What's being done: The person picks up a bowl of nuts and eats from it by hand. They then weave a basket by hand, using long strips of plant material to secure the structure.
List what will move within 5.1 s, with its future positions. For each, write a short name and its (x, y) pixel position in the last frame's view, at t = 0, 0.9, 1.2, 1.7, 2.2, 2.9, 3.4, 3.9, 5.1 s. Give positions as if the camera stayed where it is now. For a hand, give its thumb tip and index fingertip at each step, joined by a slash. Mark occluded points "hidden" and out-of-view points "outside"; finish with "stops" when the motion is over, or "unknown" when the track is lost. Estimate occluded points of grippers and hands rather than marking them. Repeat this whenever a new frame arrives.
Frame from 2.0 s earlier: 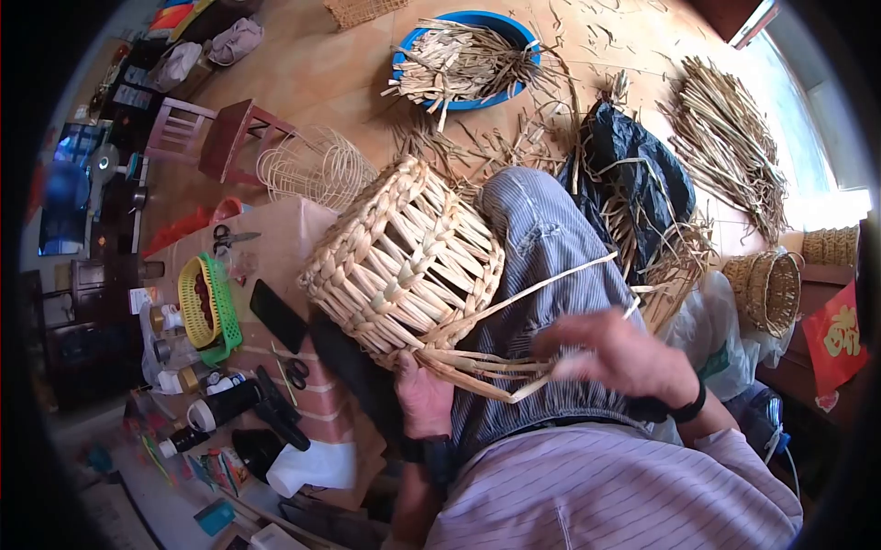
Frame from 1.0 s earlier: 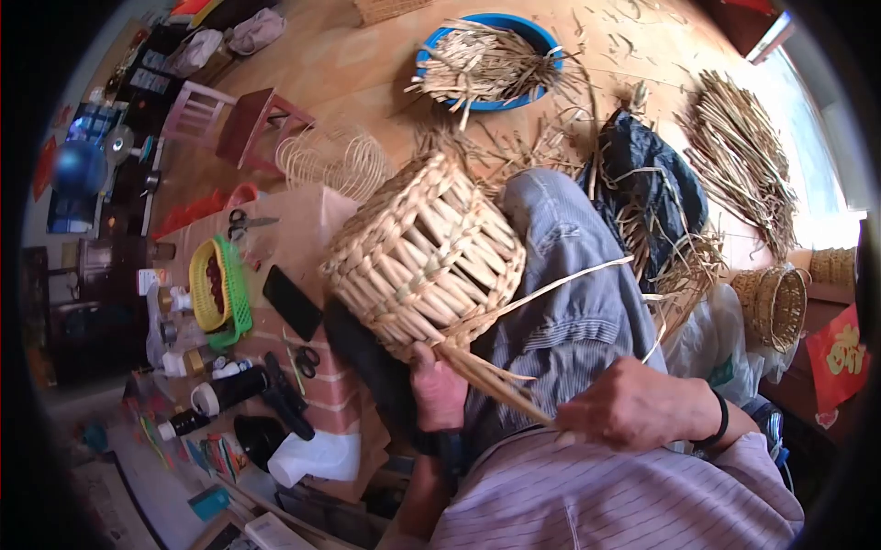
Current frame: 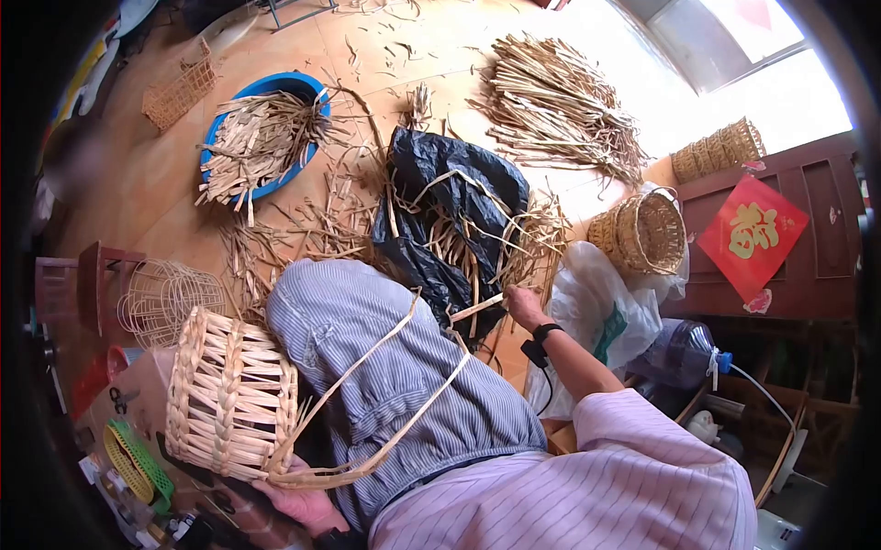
woven straw basket: (233, 395) (231, 393) (235, 389) (225, 410) (210, 427) (212, 430) (216, 423) (215, 428) (221, 416)
long straw strip: hidden (457, 267) (441, 252) (317, 345) (273, 463) (272, 463) (282, 446) (284, 434) (279, 440)
left hand: (251, 485)/(248, 449) (249, 486)/(244, 449) (259, 484)/(257, 450) (266, 474)/(251, 443) (278, 450)/(270, 433) (275, 448)/(260, 426) (292, 451)/(283, 437) (271, 463)/(255, 437) (264, 468)/(244, 437)
right hand: (508, 298)/(506, 296) (465, 297)/(469, 292) (442, 279)/(449, 272) (310, 401)/(288, 387) (267, 497)/(252, 489) (270, 498)/(248, 488) (264, 486)/(250, 480) (271, 481)/(253, 471) (284, 497)/(263, 486)

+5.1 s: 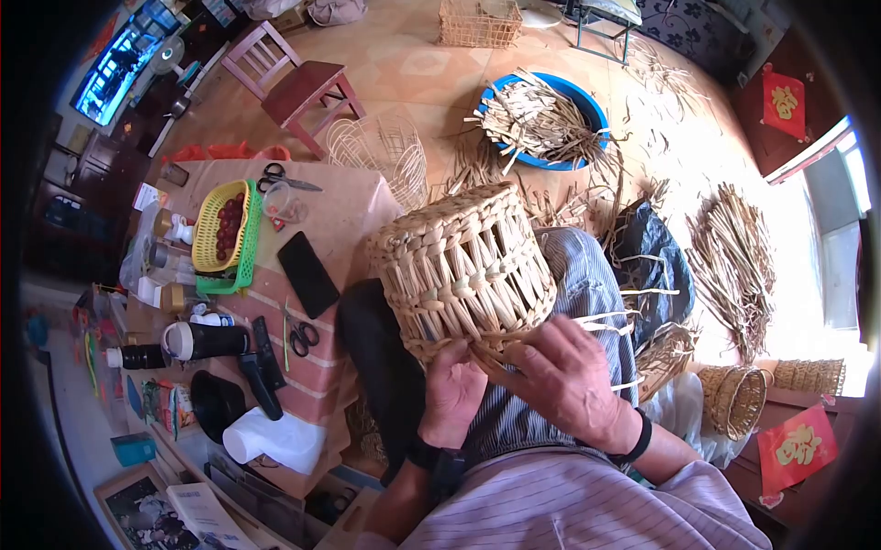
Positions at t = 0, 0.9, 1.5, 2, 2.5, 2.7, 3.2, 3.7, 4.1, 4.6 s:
long straw strip: (597, 318) (560, 323) (605, 305) (608, 311) (598, 323) (603, 319) (601, 324) (595, 319) (597, 326) (615, 316)
left hand: (464, 342)/(452, 306) (463, 335)/(454, 302) (455, 339)/(447, 305) (480, 344)/(468, 317) (481, 332)/(462, 302) (482, 341)/(464, 309) (478, 334)/(459, 304) (473, 357)/(469, 320) (457, 324)/(464, 295) (460, 331)/(476, 303)
right hand: (505, 373)/(514, 348) (499, 377)/(495, 366) (498, 327)/(507, 320) (492, 326)/(492, 314) (491, 342)/(487, 325) (500, 346)/(495, 329) (493, 328)/(495, 316) (494, 342)/(497, 334) (489, 325)/(486, 314) (491, 330)/(494, 320)

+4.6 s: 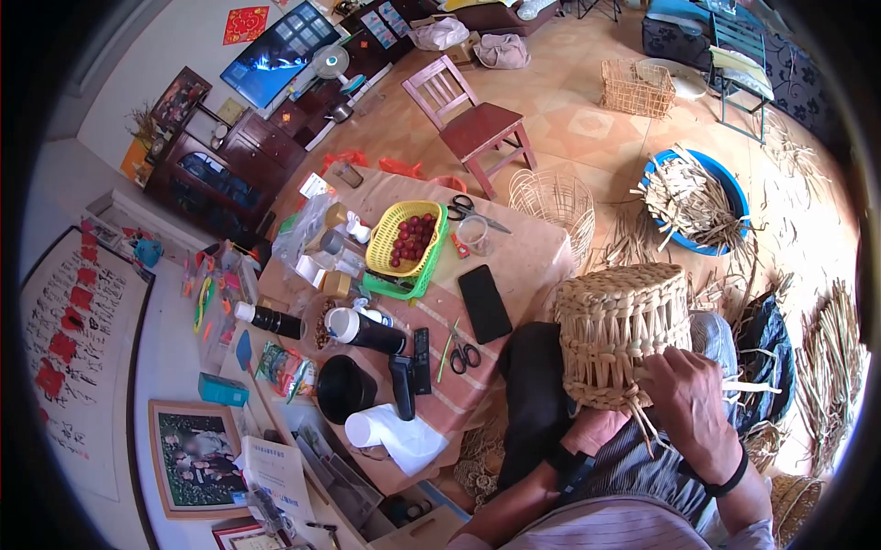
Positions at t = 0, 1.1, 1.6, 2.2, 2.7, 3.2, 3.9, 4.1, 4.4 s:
long straw strip: (738, 386) (667, 372) (750, 366) (755, 365) (749, 373) (742, 391) (744, 391) (759, 379) (759, 384)
left hand: (610, 385)/(627, 364) (608, 377)/(612, 355) (621, 385)/(621, 370) (633, 403)/(634, 381) (606, 399)/(612, 370) (628, 393)/(622, 364) (627, 389)/(627, 367) (627, 385)/(625, 367) (623, 403)/(627, 387)
right hand: (651, 383)/(656, 376) (691, 377)/(697, 375) (664, 377)/(677, 371) (666, 387)/(668, 372) (681, 391)/(685, 378) (670, 393)/(667, 372) (669, 392)/(661, 366) (663, 385)/(658, 363) (654, 404)/(661, 392)

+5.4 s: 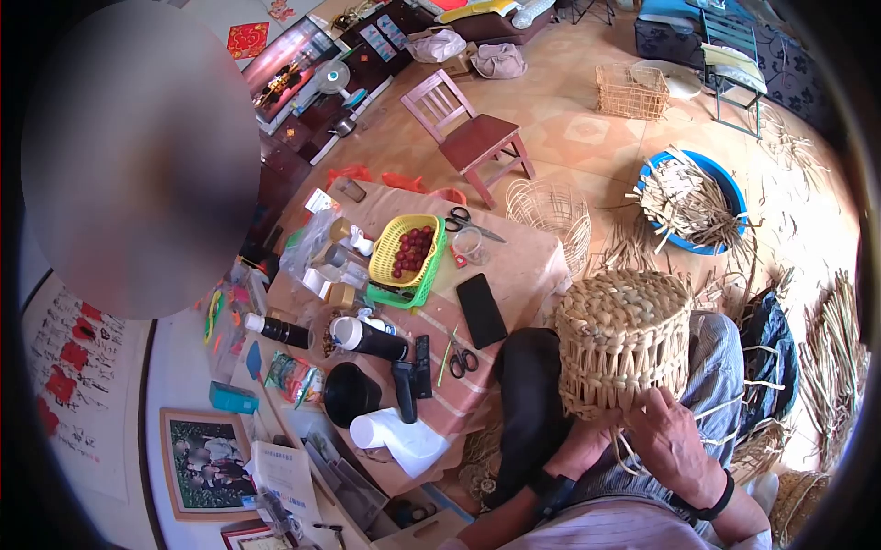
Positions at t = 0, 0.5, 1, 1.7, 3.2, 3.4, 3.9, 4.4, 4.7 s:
long straw strip: (716, 410) (711, 398) (681, 421) (709, 392) (718, 387) (713, 388) (706, 395) (715, 393) (713, 393)
left hand: (615, 415)/(616, 389) (606, 401)/(610, 387) (590, 395)/(599, 379) (583, 389)/(600, 377) (601, 410)/(609, 378) (599, 408)/(605, 381) (608, 395)/(614, 373) stops
right hand: (636, 430)/(641, 424) (632, 414)/(636, 406) (686, 447)/(696, 444) (769, 376)/(776, 373) (641, 396)/(651, 385) (639, 392)/(644, 381) (634, 396)/(636, 384) stops

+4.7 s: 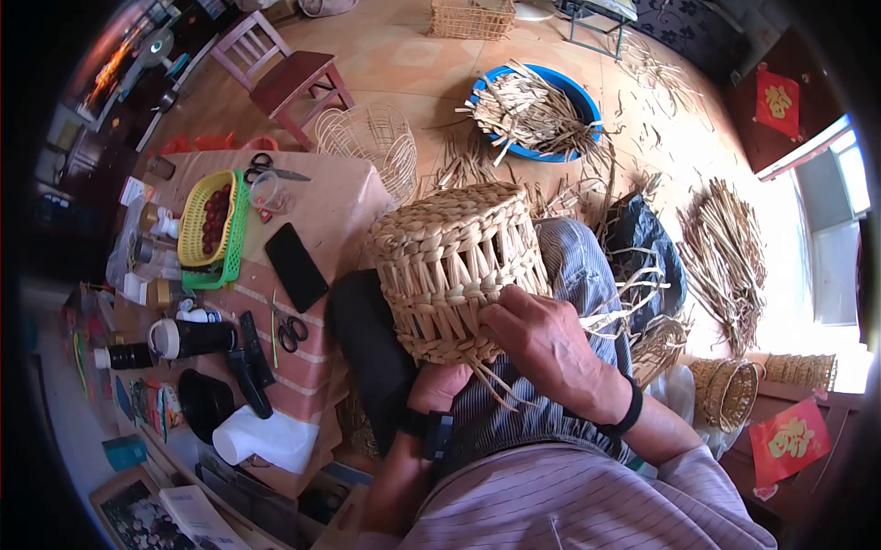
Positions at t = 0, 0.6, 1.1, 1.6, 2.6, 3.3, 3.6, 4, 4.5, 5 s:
long straw strip: (606, 318) (621, 313) (610, 320) (610, 321) (631, 357) (630, 360) (629, 358) (627, 358) (624, 356) (587, 315)
left hand: (460, 338)/(474, 310) (445, 319)/(457, 299) (473, 341)/(456, 307) (459, 333)/(440, 308) (454, 345)/(434, 320) (444, 351)/(443, 325) (461, 355)/(454, 330) (475, 353)/(474, 335) (484, 355)/(483, 326) (475, 351)/(466, 322)
right hand: (504, 336)/(502, 324) (525, 350)/(524, 334) (499, 342)/(507, 328) (499, 366)/(500, 341) (537, 354)/(539, 342) (522, 338)/(518, 312) (518, 339)/(520, 311) (516, 340)/(512, 304) (514, 335)/(517, 311) (662, 295)/(652, 295)

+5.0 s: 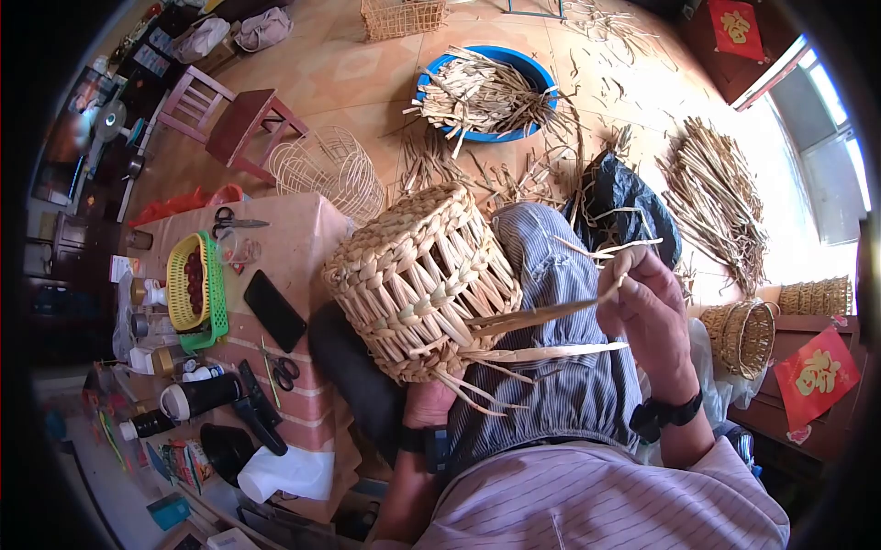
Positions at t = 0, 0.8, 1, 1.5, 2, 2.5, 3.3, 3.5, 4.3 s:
woven straw basket: (423, 282) (421, 284) (424, 283) (429, 278) (426, 276) (424, 281) (442, 274) (442, 273) (422, 282)
long straw strip: (544, 315) (541, 309) (529, 313) (595, 302) (584, 296) (571, 304) (590, 298) (589, 298) (565, 302)
left hand: (460, 356)/(447, 329) (413, 374)/(428, 338) (434, 350)/(436, 328) (443, 347)/(445, 325) (443, 360)/(439, 328) (452, 356)/(432, 321) (430, 347)/(444, 320) (427, 351)/(445, 325) (436, 352)/(439, 324)
right hand: (627, 277)/(617, 277) (609, 284)/(619, 306) (544, 313)/(555, 292) (511, 354)/(511, 339) (506, 357)/(517, 338) (493, 361)/(494, 342) (486, 348)/(480, 324) stops

